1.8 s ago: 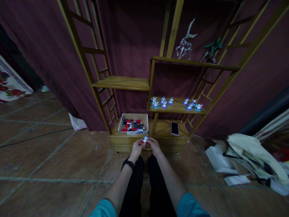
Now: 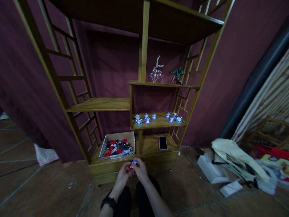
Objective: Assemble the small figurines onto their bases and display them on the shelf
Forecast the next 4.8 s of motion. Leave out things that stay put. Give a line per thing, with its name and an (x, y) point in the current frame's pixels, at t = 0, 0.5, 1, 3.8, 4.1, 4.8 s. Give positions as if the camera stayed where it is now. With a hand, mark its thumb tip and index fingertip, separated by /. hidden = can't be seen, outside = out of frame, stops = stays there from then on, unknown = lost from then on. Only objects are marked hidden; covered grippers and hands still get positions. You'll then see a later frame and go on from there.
purple and white figurine on red base: (133, 164) (135, 163) (159, 124) (161, 116) stops
right hand: (133, 165)/(133, 161) (135, 163)/(134, 160) (158, 123)/(158, 121) (174, 111)/(172, 110) (164, 112)/(162, 110) (154, 116)/(151, 116)

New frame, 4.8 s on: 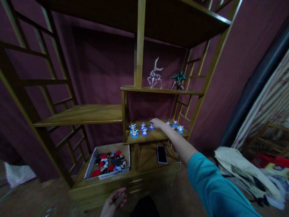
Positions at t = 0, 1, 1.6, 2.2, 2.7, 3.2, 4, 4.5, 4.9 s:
right hand: (152, 125)/(149, 125) (145, 133)/(143, 128) (144, 134)/(143, 130) (173, 128)/(170, 126) (172, 130)/(170, 128) (174, 125)/(172, 123) (182, 125)/(179, 123) (184, 123)/(181, 121) (177, 122)/(175, 120)

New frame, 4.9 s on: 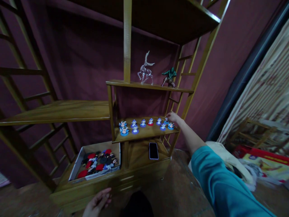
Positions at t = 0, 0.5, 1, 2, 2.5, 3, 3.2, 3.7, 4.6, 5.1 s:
left hand: (109, 196)/(111, 191) (111, 195)/(112, 191) (111, 195)/(112, 190) (111, 196)/(111, 191) (110, 195)/(111, 190) (109, 196)/(110, 191) (109, 196)/(110, 191) (108, 197)/(109, 191) (82, 170)/(81, 166) (79, 167)/(78, 163)
right hand: (168, 119)/(166, 118) (168, 122)/(166, 120) (170, 119)/(168, 118) (172, 127)/(169, 124) (166, 123)/(165, 119) (162, 131)/(162, 123) (162, 131)/(162, 124) unknown

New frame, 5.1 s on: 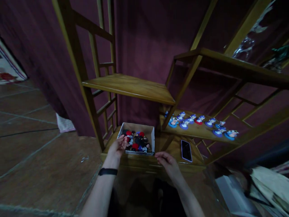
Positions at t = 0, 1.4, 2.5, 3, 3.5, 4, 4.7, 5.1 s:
round red base: (129, 133) (129, 133) (128, 135) (134, 140) (135, 141) (118, 134) (115, 134) (114, 134)
left hand: (124, 139)/(124, 136) (115, 135)/(114, 132) (114, 135)/(113, 132) (121, 136)/(120, 134) (137, 143)/(136, 141) (119, 136)/(116, 135) (116, 136)/(113, 135) (116, 135)/(113, 134)
right hand: (159, 158)/(156, 156) (131, 140)/(127, 137) (128, 138)/(128, 134) (136, 138)/(135, 137) (136, 144)/(136, 139) (144, 140)/(141, 138) (134, 142)/(129, 140) (135, 146)/(130, 142)

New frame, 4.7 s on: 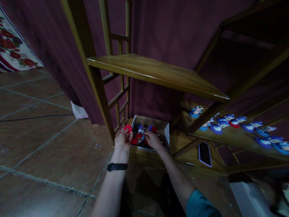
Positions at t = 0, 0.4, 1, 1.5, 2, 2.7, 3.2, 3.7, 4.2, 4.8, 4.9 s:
round red base: (128, 128) (128, 128) (129, 128) (129, 128) (130, 128) (132, 128) (135, 130) (142, 128) (129, 124) stops
left hand: (129, 130)/(126, 129) (129, 130)/(125, 127) (130, 129)/(127, 128) (130, 130)/(127, 128) (131, 130)/(128, 128) (132, 130)/(130, 129) (135, 131)/(133, 129) (144, 131)/(141, 128) (131, 126)/(128, 123) stops
right hand: (147, 137)/(142, 135) (148, 141)/(142, 137) (150, 141)/(144, 138) (159, 135)/(154, 132) (158, 138)/(152, 135) (152, 142)/(152, 138) (164, 140)/(160, 137) (166, 139)/(162, 137) (162, 140)/(159, 137) stops

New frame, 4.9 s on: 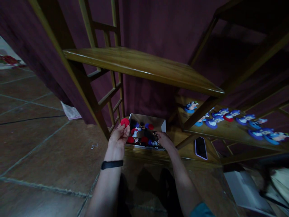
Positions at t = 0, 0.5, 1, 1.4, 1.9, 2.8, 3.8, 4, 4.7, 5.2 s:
round red base: (125, 122) (124, 120) (126, 121) (125, 124) (129, 133) (131, 132) stops
small purple and white figurine: hidden hidden hidden (140, 127) (157, 126) hidden (158, 141) (158, 135) (158, 132) (158, 133)
round purple base: (147, 125) (147, 125) (147, 125) (147, 125) (147, 125) (147, 127) (149, 131) (149, 131) (153, 132) (152, 134)
left hand: (125, 126)/(122, 122) (124, 125)/(122, 122) (124, 125)/(123, 123) (124, 126)/(123, 124) (125, 127)/(123, 125) (123, 126)/(122, 122) (150, 132)/(147, 127) (150, 132)/(148, 127) (156, 134)/(155, 131) (153, 131)/(151, 132)
right hand: (158, 136)/(154, 134) (151, 133)/(147, 132) (140, 131)/(137, 129) (140, 132)/(139, 128) (157, 129)/(158, 126) (149, 125)/(146, 124) (157, 132)/(155, 132) (160, 134)/(160, 132) (157, 134)/(157, 129) (157, 135)/(155, 129)

